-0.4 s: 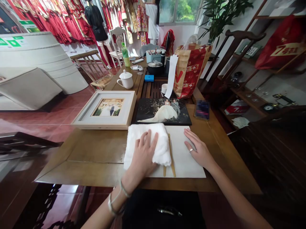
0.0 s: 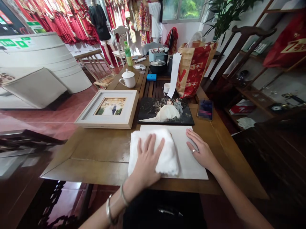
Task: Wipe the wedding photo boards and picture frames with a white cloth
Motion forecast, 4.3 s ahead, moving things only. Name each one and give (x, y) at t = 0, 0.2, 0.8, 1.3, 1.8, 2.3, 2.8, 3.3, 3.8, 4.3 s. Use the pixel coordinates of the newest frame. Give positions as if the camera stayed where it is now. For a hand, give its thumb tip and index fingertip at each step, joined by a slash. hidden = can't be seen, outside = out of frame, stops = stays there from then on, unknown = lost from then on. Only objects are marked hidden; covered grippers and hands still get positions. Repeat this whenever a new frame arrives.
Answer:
white cloth: (153, 153) (154, 133) (149, 161) (149, 154) (159, 140) (167, 176) (168, 139) (177, 157) (182, 182) (171, 154)
left hand: (157, 169)/(164, 141) (161, 144)/(164, 126) (152, 178)/(162, 149) (152, 171)/(163, 144) (167, 154)/(172, 131) (179, 200)/(184, 162) (179, 154)/(180, 132) (192, 173)/(189, 145) (198, 215)/(196, 170) (185, 173)/(184, 146)

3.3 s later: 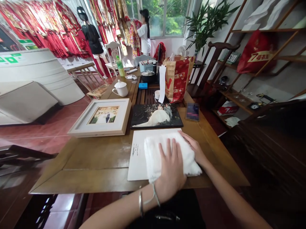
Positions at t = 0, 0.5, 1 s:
white cloth: (170, 157) (175, 181) (164, 155)
left hand: (185, 172)/(180, 145) (193, 211)/(187, 168) (178, 172)/(175, 146)

